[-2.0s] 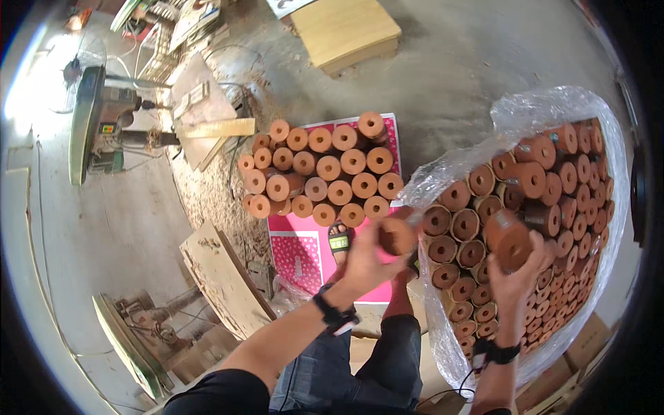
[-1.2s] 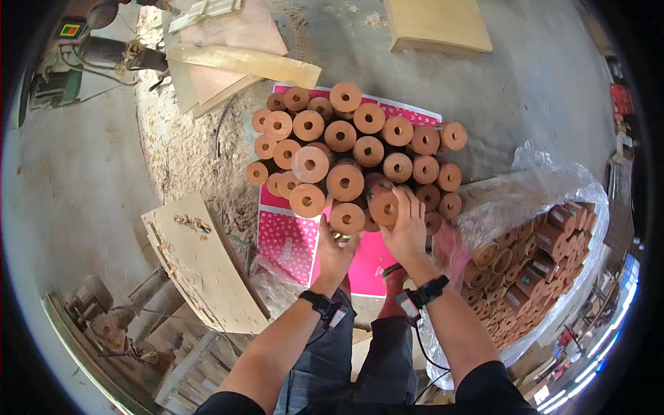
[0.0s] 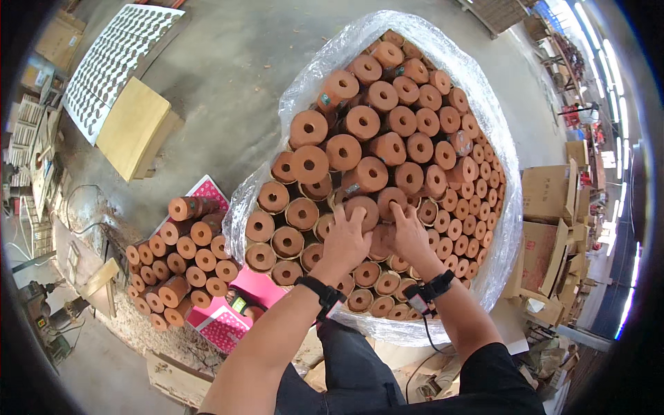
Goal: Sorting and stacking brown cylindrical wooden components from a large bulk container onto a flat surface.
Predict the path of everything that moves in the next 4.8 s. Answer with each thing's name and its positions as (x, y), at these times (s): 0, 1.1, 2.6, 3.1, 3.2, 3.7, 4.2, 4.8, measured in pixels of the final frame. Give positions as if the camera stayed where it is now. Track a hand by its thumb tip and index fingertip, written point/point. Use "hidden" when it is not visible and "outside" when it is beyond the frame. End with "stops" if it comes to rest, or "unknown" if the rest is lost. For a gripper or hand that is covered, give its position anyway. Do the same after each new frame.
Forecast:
long pale wooden plank: (95, 282) (95, 282) (95, 282) (95, 282) (103, 272) (112, 279) (109, 291) (109, 291)
brown wooden cylinder: (361, 212) (373, 214) (178, 340) (153, 319) (156, 313) (166, 297) (165, 296) (159, 277)
brown wooden cylinder: (392, 203) (411, 256) hidden (129, 303) (133, 258) stops
left hand: (371, 236)/(361, 214) (364, 269)/(359, 232) (206, 374)/(175, 352) (172, 352)/(148, 336) (174, 347)/(150, 331) (178, 329)/(156, 310) (182, 331)/(155, 318) (184, 338)/(166, 330)
right hand: (393, 237)/(392, 212) (413, 257)/(420, 230) (163, 356)/(154, 339) (123, 303)/(118, 292) (121, 265)/(116, 254) (140, 271)/(143, 266) (151, 309)/(143, 300) (171, 308)/(166, 296)

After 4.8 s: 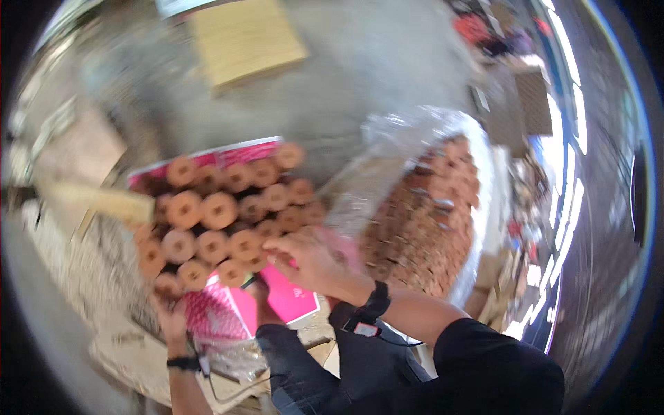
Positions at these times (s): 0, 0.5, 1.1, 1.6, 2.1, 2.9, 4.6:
brown wooden cylinder: hidden (429, 173) (426, 170) (340, 238) (277, 245) hidden hidden
brown wooden cylinder: hidden (422, 195) (420, 198) (346, 269) (283, 283) hidden hidden
brown wooden cylinder: hidden (456, 206) (448, 182) (442, 184) (360, 237) (284, 236) hidden
brown wooden cylinder: hidden (439, 197) (432, 195) (426, 197) (353, 269) (274, 265) hidden
left hand: (181, 301)/(153, 282) (268, 303)/(259, 288) (417, 188)/(417, 174) (343, 274)/(334, 245) (277, 275)/(273, 256) (266, 266)/(257, 239) (405, 249)/(403, 233)
right hand: (276, 260)/(272, 244) (446, 224)/(450, 215) (434, 196)/(445, 183) (437, 200)/(446, 186) (368, 271)/(371, 243) (275, 261)/(274, 253) (442, 221)/(448, 214)

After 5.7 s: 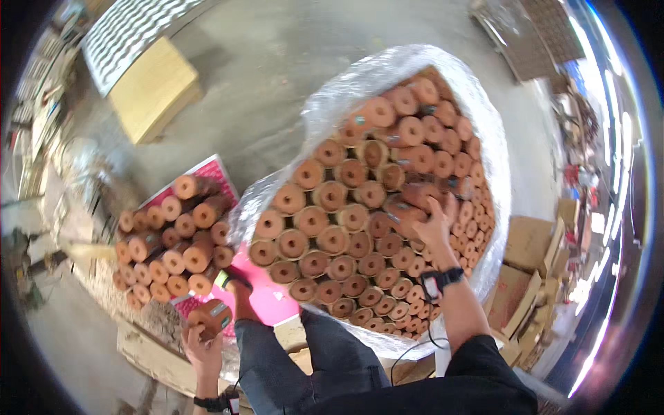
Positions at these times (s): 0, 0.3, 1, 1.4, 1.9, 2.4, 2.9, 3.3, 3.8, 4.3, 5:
brown wooden cylinder: (210, 317) (201, 317) (167, 340) (126, 301) (113, 227) (130, 218) hidden hidden hidden hidden hidden
brown wooden cylinder: (423, 195) (368, 212) (171, 189) (183, 197) (168, 199) hidden hidden hidden hidden hidden hidden
brown wooden cylinder: (407, 219) (372, 245) (193, 196) (205, 202) (215, 200) (215, 200) hidden hidden hidden hidden hidden
brown wooden cylinder: hidden hidden hidden hidden hidden hidden hidden (403, 137) (395, 134) (388, 139) (203, 313)
brown wooden cylinder: hidden hidden hidden hidden hidden hidden hidden (411, 162) (410, 164) (405, 171) (237, 327)
brown wooden cylinder: hidden hidden hidden hidden hidden hidden hidden (436, 132) (436, 132) (427, 129) (422, 158)
brown wooden cylinder: hidden hidden hidden hidden hidden hidden hidden hidden (434, 167) (432, 166) (428, 192)
left hand: (220, 336)/(205, 327) (213, 336)/(195, 327) (181, 356)/(167, 350) (138, 316)/(125, 311) (121, 239)/(112, 229) (148, 245)/(148, 238) (171, 269)/(162, 256) (350, 208)/(347, 187) (408, 163)/(403, 130) (406, 167)/(394, 141) (227, 334)/(201, 318)
right hand: (416, 222)/(429, 197) (379, 253)/(384, 219) (177, 228)/(161, 208) (185, 235)/(174, 213) (176, 236)/(167, 212) (241, 251)/(245, 234) (429, 189)/(437, 178) (418, 162)/(437, 139) (438, 167)/(439, 139) (435, 163)/(426, 135) (442, 187)/(435, 160)

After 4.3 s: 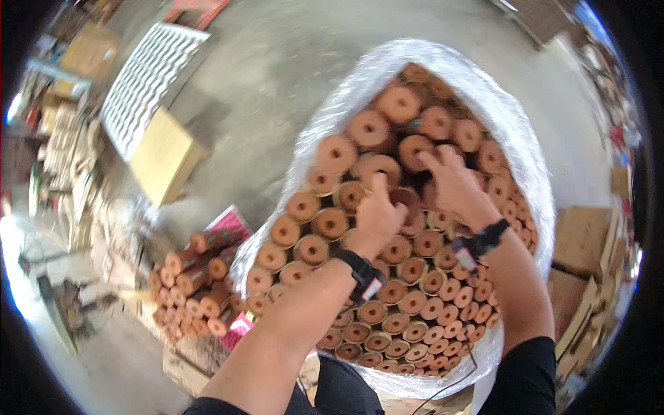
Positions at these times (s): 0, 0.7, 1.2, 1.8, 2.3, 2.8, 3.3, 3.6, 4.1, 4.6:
brown wooden cylinder: (379, 172) (222, 346) (204, 361) (213, 364) (213, 360) (212, 355) (209, 354) (208, 354) (198, 328) (177, 297)
brown wooden cylinder: (405, 205) (252, 359) (232, 373) (239, 376) (241, 372) (239, 369) (235, 366) (233, 366) (219, 342) (188, 313)
brown wooden cylinder: (416, 153) (405, 196) (204, 277) (224, 268) (209, 276) stops
brown wooden cylinder: (438, 193) (428, 231) (230, 296) (248, 285) (225, 294) (257, 314) (227, 302) (229, 302) (227, 300) (225, 313)
left hand: (400, 203)/(382, 175) (239, 364)/(220, 349) (217, 381)/(204, 367) (224, 384)/(211, 370) (226, 380)/(212, 366) (224, 375)/(211, 360) (222, 373)/(208, 359) (220, 372)/(207, 359) (209, 348)/(195, 332) (181, 315)/(171, 301)
right hand: (441, 188)/(425, 155) (446, 221)/(431, 191) (241, 291)/(222, 271) (256, 280)/(237, 261) (244, 315)/(226, 302) (265, 329)/(258, 325) (241, 315)/(227, 297) (235, 303)/(227, 290) (241, 310)/(224, 291) (242, 317)/(233, 301)

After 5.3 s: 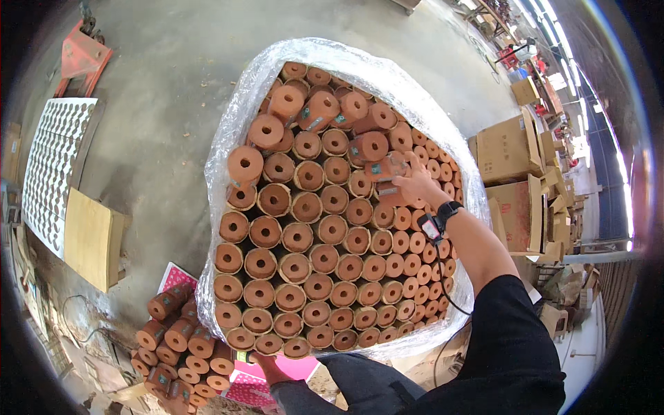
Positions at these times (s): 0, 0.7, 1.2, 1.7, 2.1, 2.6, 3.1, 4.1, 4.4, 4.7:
brown wooden cylinder: (161, 380) (166, 381) (165, 393) (152, 382) hidden hidden hidden hidden hidden hidden
brown wooden cylinder: (386, 168) (285, 310) (157, 410) (141, 404) hidden hidden hidden hidden hidden hidden
brown wooden cylinder: (394, 191) (299, 332) outside (159, 413) hidden hidden hidden hidden hidden hidden
brown wooden cylinder: (245, 165) (245, 165) (245, 165) (245, 165) (245, 165) (245, 165) (250, 228) outside (211, 406) (204, 397)
brown wooden cylinder: (286, 102) (286, 102) (286, 102) (286, 102) (286, 102) (279, 105) (276, 107) (127, 371) (131, 373) (130, 383)
brown wooden cylinder: (266, 132) (266, 132) (266, 132) (266, 132) (266, 132) (266, 132) (261, 139) (134, 387) (141, 383) (139, 389)
left hand: (177, 389)/(159, 375) (181, 389)/(167, 389) (178, 396)/(165, 395) (176, 390)/(164, 386) (184, 407)/(162, 403) (241, 235)/(219, 204) (265, 237)/(225, 213) outside (227, 407)/(197, 408) (219, 397)/(189, 400)
right hand: (396, 182)/(407, 155) (330, 264)/(319, 259) (183, 383)/(181, 373) (165, 391)/(171, 379) (263, 256)/(261, 225) (275, 115)/(283, 98) (270, 131)/(265, 100) (139, 362)/(135, 376) (141, 362)/(140, 376) (143, 373)/(137, 382)

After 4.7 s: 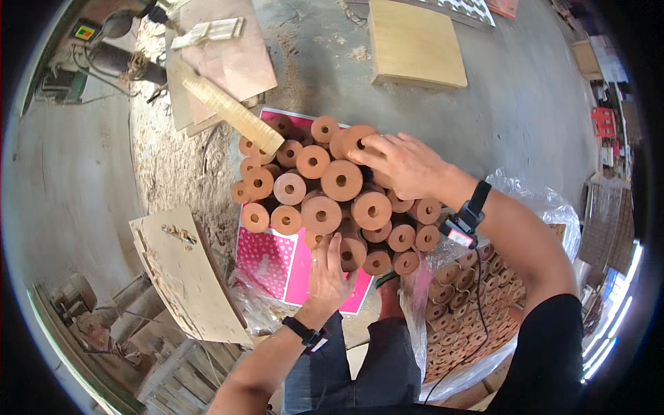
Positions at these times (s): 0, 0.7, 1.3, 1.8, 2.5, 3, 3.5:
brown wooden cylinder: (360, 142) hidden hidden hidden (399, 170) (399, 170) hidden
brown wooden cylinder: hidden (556, 260) (549, 259) (548, 254) (439, 179) (426, 164) (478, 193)
brown wooden cylinder: hidden (556, 275) (547, 275) (541, 272) (428, 218) (408, 201) (465, 221)
left hand: (355, 268)/(335, 234) (353, 293)/(352, 269) (412, 329)/(410, 301) (389, 331)/(379, 310) (346, 332)/(335, 317) (338, 333)/(328, 320) (346, 329)/(340, 316)
right hand: (388, 171)/(358, 153) (531, 293)/(541, 287) (553, 259)/(550, 255) (551, 260)/(555, 254) (431, 209)/(424, 183) (411, 200)/(413, 163) (482, 235)/(493, 219)

